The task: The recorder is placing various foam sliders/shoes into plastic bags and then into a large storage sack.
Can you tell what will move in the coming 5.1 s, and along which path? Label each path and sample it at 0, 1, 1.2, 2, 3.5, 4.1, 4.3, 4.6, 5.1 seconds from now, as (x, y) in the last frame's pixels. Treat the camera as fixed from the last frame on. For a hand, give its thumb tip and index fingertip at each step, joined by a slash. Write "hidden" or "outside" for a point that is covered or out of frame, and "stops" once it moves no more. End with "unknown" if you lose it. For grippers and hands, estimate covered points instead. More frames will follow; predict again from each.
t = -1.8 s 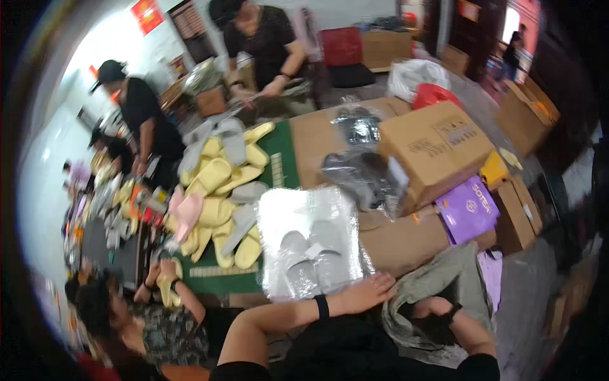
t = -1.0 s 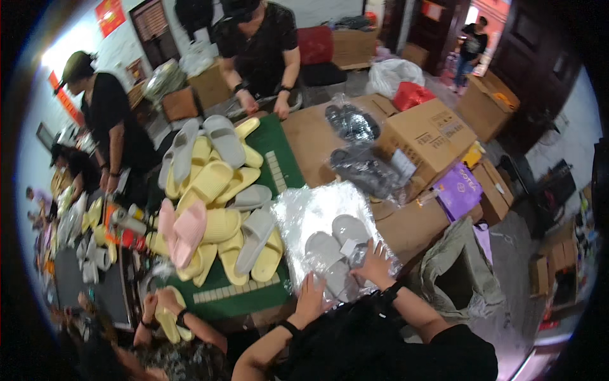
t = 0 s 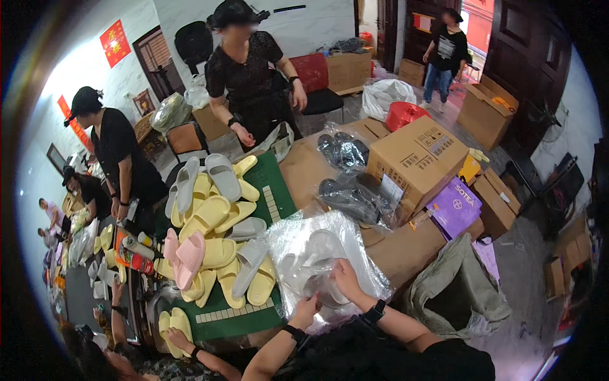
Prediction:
grey slippers in clear bag: (319, 267) (348, 184) (360, 193) (364, 196) (358, 198) stops
pair of yellow slippers: (175, 331) (175, 331) (175, 331) (227, 258) (338, 268) (342, 266) (351, 274) (357, 316) (352, 294)
left hand: (317, 293)/(314, 294) (334, 292)/(333, 276) (305, 288)/(301, 278) (231, 267)/(215, 263) (321, 321)/(323, 309) (326, 327)/(327, 314) (327, 317)/(324, 300) (319, 298)/(322, 279) (325, 306)/(334, 290)
right hand: (334, 267)/(332, 263) (376, 205)/(371, 203) (390, 199)/(384, 199) (393, 212)/(383, 212) (356, 264)/(365, 245) (339, 277)/(341, 265) (360, 284)/(356, 271) (371, 314)/(360, 309) (349, 308)/(352, 301)

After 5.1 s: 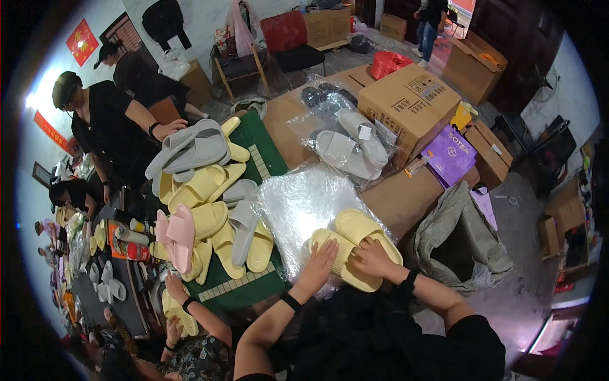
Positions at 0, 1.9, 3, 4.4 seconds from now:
grey slippers in clear bag: (352, 147) (352, 147) (348, 144) (308, 135)
pair of yellow slippers: (354, 248) (472, 265) hidden hidden
left hand: (328, 264)/(335, 244) (425, 284)/(446, 266) (421, 279)/(422, 277) (420, 273)/(419, 273)
right hand: (354, 263)/(356, 256) (479, 288)/(477, 280) (367, 165)/(369, 173) (344, 133)/(360, 119)

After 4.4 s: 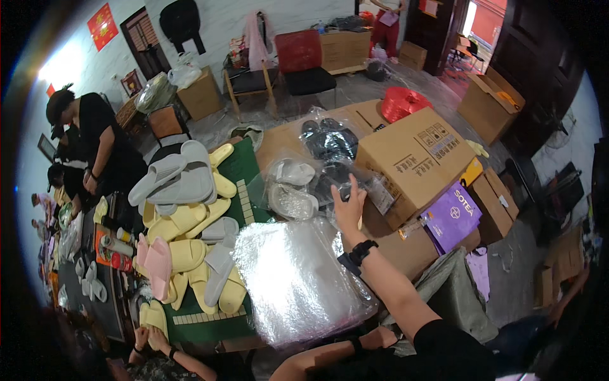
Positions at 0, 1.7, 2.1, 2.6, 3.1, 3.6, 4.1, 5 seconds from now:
grey slippers in clear bag: (293, 189) (274, 163) (474, 280) (476, 331) (437, 314) hidden hidden hidden
black slippers in clear bag: (335, 184) (305, 199) (436, 328) (435, 352) (423, 337) hidden hidden hidden
pair of yellow slippers: hidden (341, 205) (341, 205) (341, 205) (341, 205) (341, 205) (332, 201) (323, 271)
left hand: (396, 336)/(395, 336) (395, 336)/(395, 334) (391, 341)/(394, 340) (385, 342)/(398, 344) (390, 350)/(395, 353) (389, 346)/(391, 345) (353, 326)/(354, 313) (313, 320)/(317, 306)
right hand: (334, 190)/(355, 175) (320, 167)/(317, 155) (492, 307)/(505, 286) (483, 350)/(482, 348) (438, 320)/(442, 315) (352, 234)/(358, 232) (350, 213)/(368, 209) (369, 261)/(367, 248)

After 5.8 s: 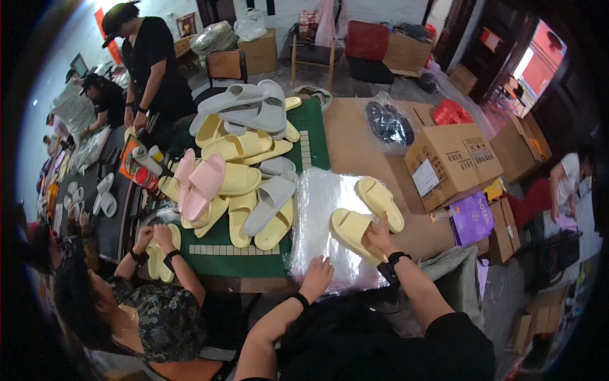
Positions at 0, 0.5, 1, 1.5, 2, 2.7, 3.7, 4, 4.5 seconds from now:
pair of yellow slippers: (368, 221) (367, 206) (370, 280) (373, 246) (347, 218) (393, 165) (385, 173) stops
pair of yellow slippers: (164, 253) (164, 253) (164, 253) (164, 253) (164, 253) (164, 253) (164, 253) (164, 253) (238, 187)
stack of clear plastic bags: (338, 231) (338, 231) (338, 231) (338, 231) (338, 231) (338, 231) (322, 227) (327, 226) (336, 229)
left hand: (327, 275)/(329, 266) (325, 267)/(325, 261) (328, 241)/(329, 236) (359, 255)/(365, 247) (371, 259)/(375, 252) (310, 242)/(284, 237) (295, 245)/(293, 245) (302, 241)/(299, 240) (242, 214)/(217, 214)
right hand: (367, 235)/(365, 228) (370, 218)/(369, 210) (383, 284)/(372, 275) (376, 259)/(375, 256) (353, 248)/(348, 230) (393, 176)/(402, 164) (355, 234)/(367, 229) (368, 230)/(376, 222) (334, 264)/(329, 251)

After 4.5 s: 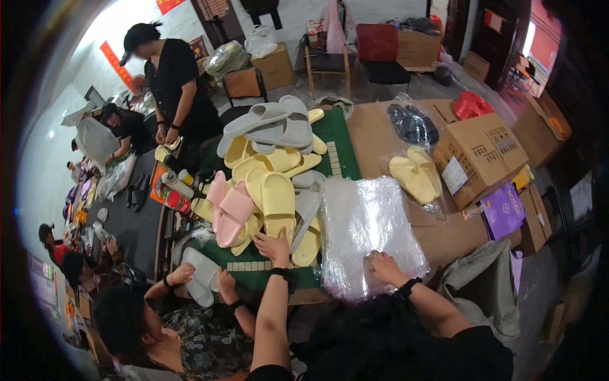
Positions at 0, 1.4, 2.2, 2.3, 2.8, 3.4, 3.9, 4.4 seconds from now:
pair of yellow slippers: (274, 202) (373, 227) (368, 239) (367, 238) (375, 230) (417, 282) (432, 265) (415, 228)
left hand: (280, 228)/(254, 230) (373, 287)/(370, 272) (370, 294)/(374, 280) (369, 294)/(372, 281) (369, 287)/(369, 274) (374, 254)/(377, 240) (385, 255)/(384, 236) (413, 263)/(415, 247)
right hand: (373, 271)/(368, 259) (395, 235)/(397, 216) (382, 253)/(394, 231) (369, 264)/(374, 241) (366, 236)/(370, 231) (421, 284)/(410, 281) (415, 273)/(411, 267) (390, 235)/(390, 223)

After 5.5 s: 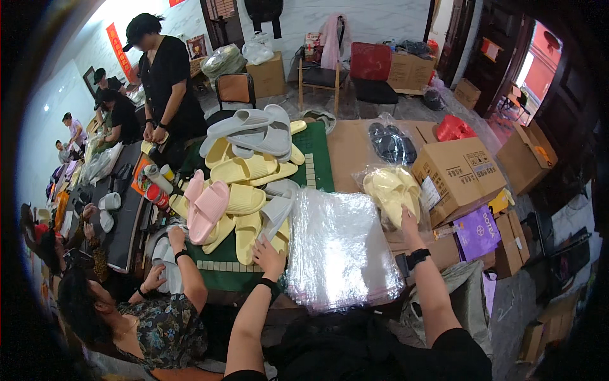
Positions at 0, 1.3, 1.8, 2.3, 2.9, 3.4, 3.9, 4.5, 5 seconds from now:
pair of grey slippers: (277, 210) (262, 185) (350, 219) (376, 225) (349, 250) (350, 248) (338, 250) (359, 285) (364, 292)
left hand: (282, 251)/(261, 235) (251, 234)/(239, 227) (335, 267)/(332, 249) (332, 300)/(335, 289) (328, 292)/(331, 287) (331, 289)/(329, 282) (325, 295)/(323, 287) (324, 274)/(328, 268) (336, 271)/(337, 259)
right hand: (402, 206)/(399, 206) (335, 283)/(334, 274) (352, 264)/(358, 228) (381, 263)/(372, 245) (377, 251)/(378, 242) (361, 267)/(361, 257) (334, 264)/(336, 251) (370, 293)/(357, 286) (371, 292)/(369, 293)

